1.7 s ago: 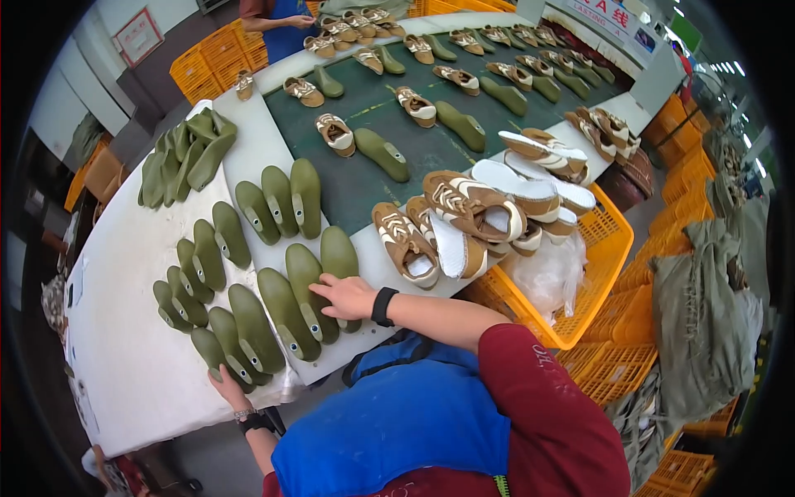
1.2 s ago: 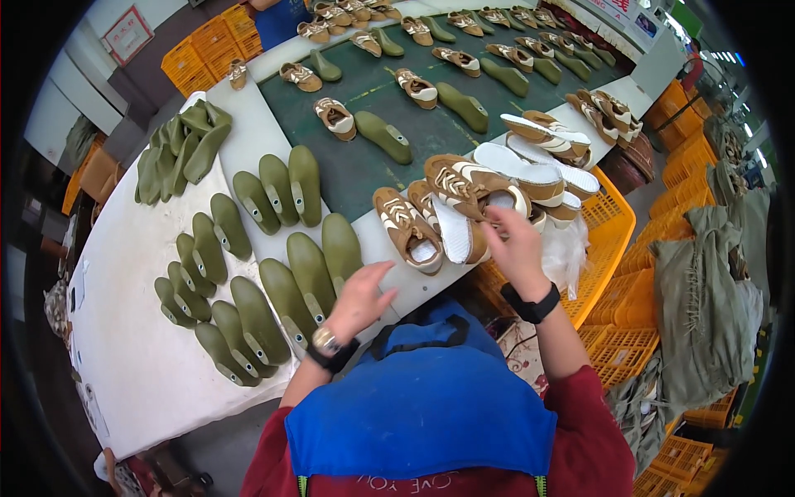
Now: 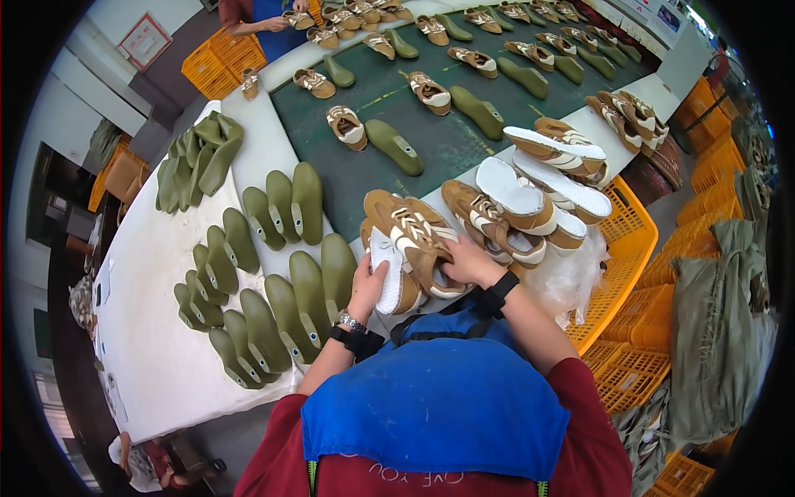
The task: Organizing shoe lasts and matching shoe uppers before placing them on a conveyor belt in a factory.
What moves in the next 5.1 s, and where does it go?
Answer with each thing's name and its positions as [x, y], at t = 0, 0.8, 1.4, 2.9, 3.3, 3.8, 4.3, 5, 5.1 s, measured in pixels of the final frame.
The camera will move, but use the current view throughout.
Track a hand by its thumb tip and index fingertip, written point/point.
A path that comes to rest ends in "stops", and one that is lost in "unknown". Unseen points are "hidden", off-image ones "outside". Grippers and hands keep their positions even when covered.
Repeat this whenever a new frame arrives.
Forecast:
brown and white shoe upper: [407, 236] [390, 261] [373, 246] stops
brown and white shoe upper: [391, 276] [374, 297] stops
brown and white shoe upper: [437, 248] [446, 281] [446, 281] [446, 281] [446, 281] [446, 281] hidden hidden hidden
brown and white shoe upper: [491, 224] [491, 224] [494, 226] [430, 221] [427, 231] [426, 232] [437, 243] stops
brown and white shoe upper: [515, 195] [515, 195] [521, 183] [481, 199] [470, 217] [474, 218] [467, 225] [474, 227] [474, 227]
brown and white shoe upper: [560, 225] [560, 225] [560, 225] [560, 225] [560, 225] [560, 225] [560, 225] [549, 212] [543, 203]
left hand: [386, 264]/[382, 254] [378, 248]/[368, 216] [483, 241]/[494, 201] [403, 226]/[424, 205] [405, 242]/[427, 222] [404, 239]/[426, 220] [412, 259]/[428, 241] stops
right hand: [446, 266]/[443, 244] [424, 271]/[420, 251] [529, 217]/[550, 194] [527, 216]/[518, 214] [515, 227]/[494, 236] [478, 259]/[490, 231] [490, 272]/[491, 257] [540, 232]/[541, 193] [538, 230]/[539, 188]

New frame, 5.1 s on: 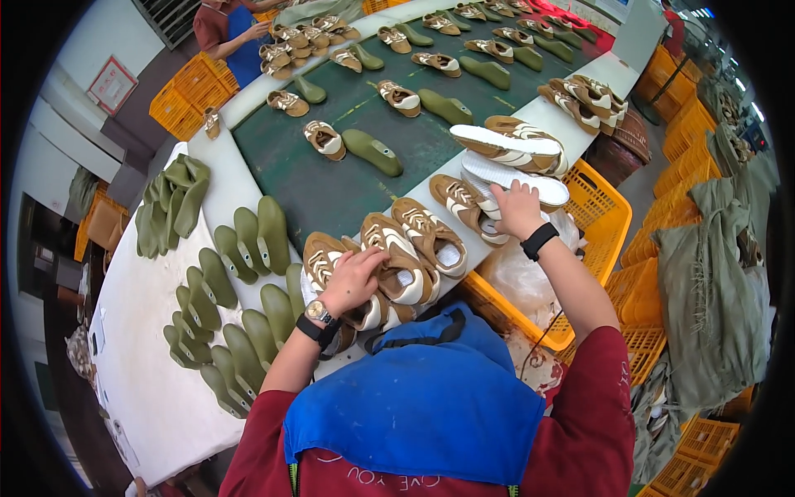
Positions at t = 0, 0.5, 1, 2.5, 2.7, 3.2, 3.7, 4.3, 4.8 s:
brown and white shoe upper: [497, 201] [502, 176] [463, 201] [419, 224] stops
brown and white shoe upper: [522, 180] [536, 182] [489, 205] [461, 222] [455, 217] [463, 213] stops
brown and white shoe upper: [504, 147] [504, 147] [504, 147] [504, 147] [504, 147] [503, 131] [507, 182] [484, 201] [482, 197]
brown and white shoe upper: [465, 206] [465, 206] [465, 206] [465, 206] [465, 206] [465, 206] [476, 204] [489, 199] [496, 194]
left hand: [372, 278]/[386, 256] [374, 278]/[388, 255] [372, 279]/[386, 256] [389, 289]/[388, 257] [450, 280]/[454, 244] [456, 278]/[463, 244] [461, 270]/[461, 237] [458, 273]/[461, 244] [458, 275]/[462, 244]
right hand: [500, 229]/[494, 186] [501, 187]/[501, 183] [485, 199]/[470, 181] [464, 233]/[454, 206] [466, 230]/[453, 205] [516, 156]/[514, 131] [524, 197]/[519, 191] [505, 220]/[497, 212] [508, 183]/[506, 168]

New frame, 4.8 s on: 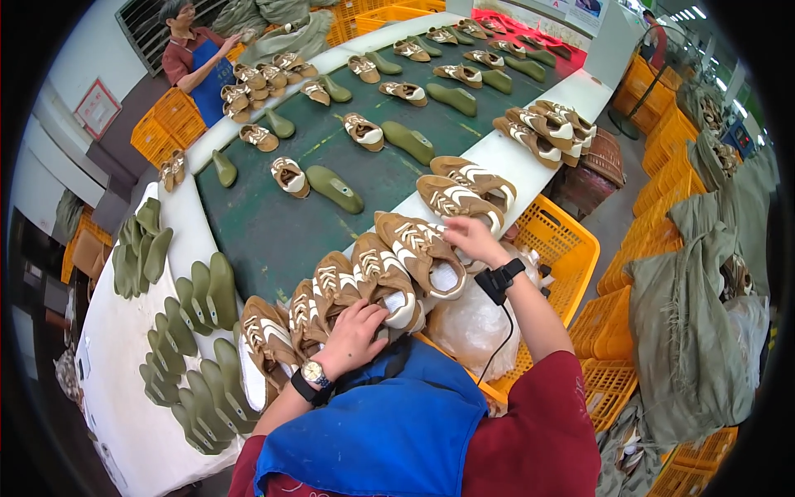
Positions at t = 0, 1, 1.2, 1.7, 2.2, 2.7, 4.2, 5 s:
green shoe last: [222, 290] [222, 290] [222, 290] [222, 290] [222, 290] [222, 290] [242, 262] [285, 238]
brown and white shoe upper: [445, 242] [434, 263] [434, 263] hidden hidden hidden hidden hidden
brown and white shoe upper: [460, 205] [231, 301] [217, 312] [231, 322] [218, 322] [238, 322] [191, 350] [203, 329]
left hand: [383, 342]/[386, 311] [261, 349]/[215, 318] [241, 354]/[194, 329] [223, 346]/[217, 339] [199, 349]/[196, 344] [218, 346]/[212, 329] [178, 367]/[166, 359] [182, 343]/[172, 334]
right hand: [444, 240]/[445, 221] [283, 334]/[287, 318] [259, 355]/[263, 337] [238, 346]/[220, 332] [229, 353]/[221, 358] [232, 335]/[219, 328] [245, 256]/[245, 245] [300, 251]/[294, 229]

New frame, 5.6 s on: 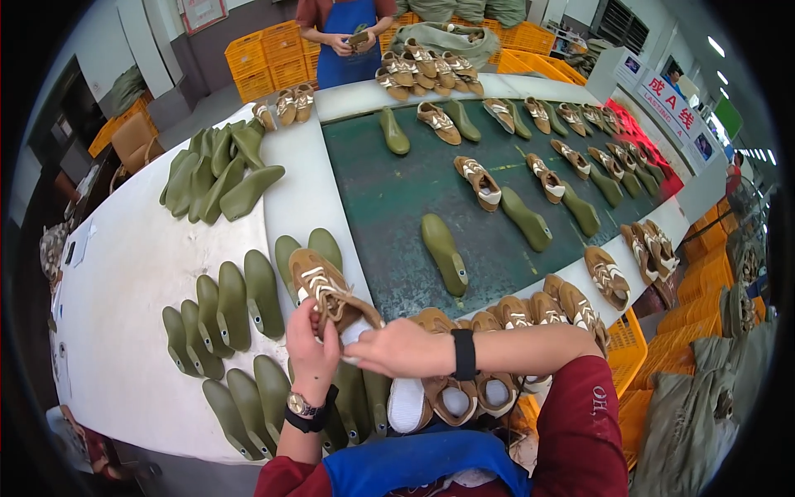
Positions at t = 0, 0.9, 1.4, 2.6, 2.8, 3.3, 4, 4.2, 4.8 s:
green shoe last: [325, 251] [325, 251] [325, 251] [346, 264] [368, 256] [367, 265] [407, 276] stops
brown and white shoe upper: [333, 298] [429, 203] stops
left hand: [327, 324]/[312, 301] [365, 375]/[360, 356] [412, 404]/[415, 384] [352, 281]/[348, 256] [377, 272]/[372, 250] [373, 276]/[366, 252] [380, 376]/[378, 347] [402, 404]/[399, 375] [465, 410]/[466, 381]
right hand: [362, 363]/[357, 346] [470, 266]/[452, 259] [474, 418]/[464, 396] [533, 447]/[531, 444] [519, 449]/[516, 448] [533, 427]/[533, 424] [604, 320]/[603, 312] [604, 311]/[601, 305] [612, 276]/[610, 270]

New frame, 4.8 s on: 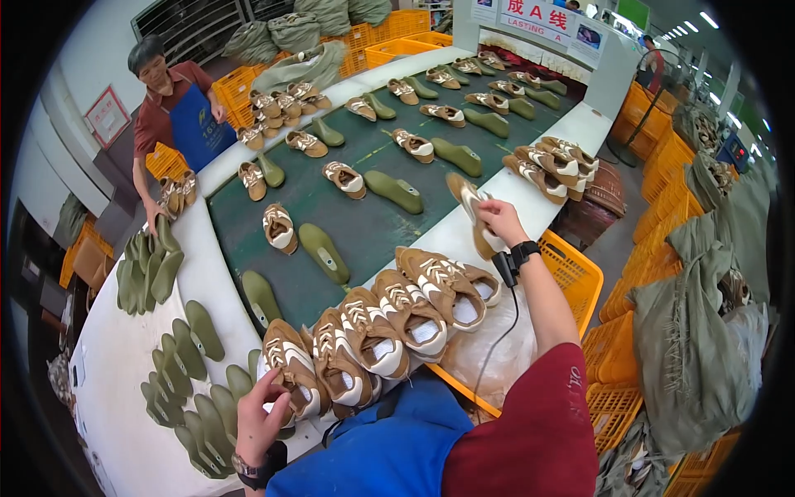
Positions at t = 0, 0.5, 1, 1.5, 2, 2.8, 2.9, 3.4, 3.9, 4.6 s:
brown and white shoe upper: [476, 215] [275, 343] [284, 365] [241, 362] [254, 360] [244, 375] [248, 375] [248, 279] [258, 260] [255, 247]
left hand: [285, 398]/[277, 372] [307, 411]/[245, 351] [288, 399]/[262, 369] [237, 385]/[230, 377] [246, 386]/[239, 369] [236, 389]/[235, 383] [243, 389]/[241, 383] [237, 407]/[220, 390] [230, 417]/[221, 404] [236, 419]/[227, 406]
right hand: [479, 215]/[477, 210] [305, 416]/[293, 413] [302, 391]/[287, 383] [260, 382]/[243, 373] [266, 385]/[253, 385] [273, 425]/[260, 407] [276, 434]/[263, 415] [246, 299]/[248, 282] [257, 267]/[256, 255] [217, 258]/[209, 252]

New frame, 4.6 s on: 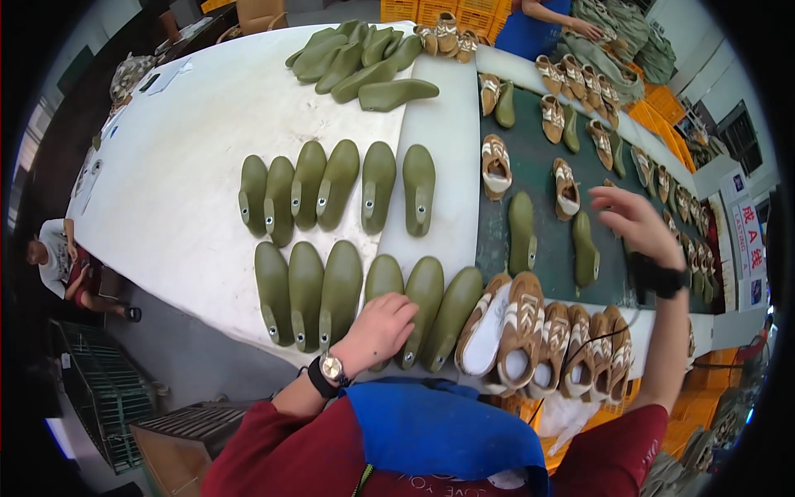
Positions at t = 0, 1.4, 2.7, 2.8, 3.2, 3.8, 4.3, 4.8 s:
brown and white shoe upper: [522, 331] [533, 310] [526, 337] [525, 336] [517, 330] [520, 341] stops
left hand: [409, 327]/[415, 308] [532, 332]/[536, 290] [518, 354]/[536, 351] [517, 360]/[531, 361] [531, 352]/[540, 343] [521, 366]/[529, 368] [514, 369]/[530, 354] [526, 360]/[531, 354]
right hand: [605, 219]/[593, 196] [553, 360]/[576, 335] [545, 358]/[553, 352] [560, 353]/[569, 348] [535, 358]/[546, 351] [538, 369]/[552, 358] [532, 370]/[544, 359] [532, 370]/[562, 342]

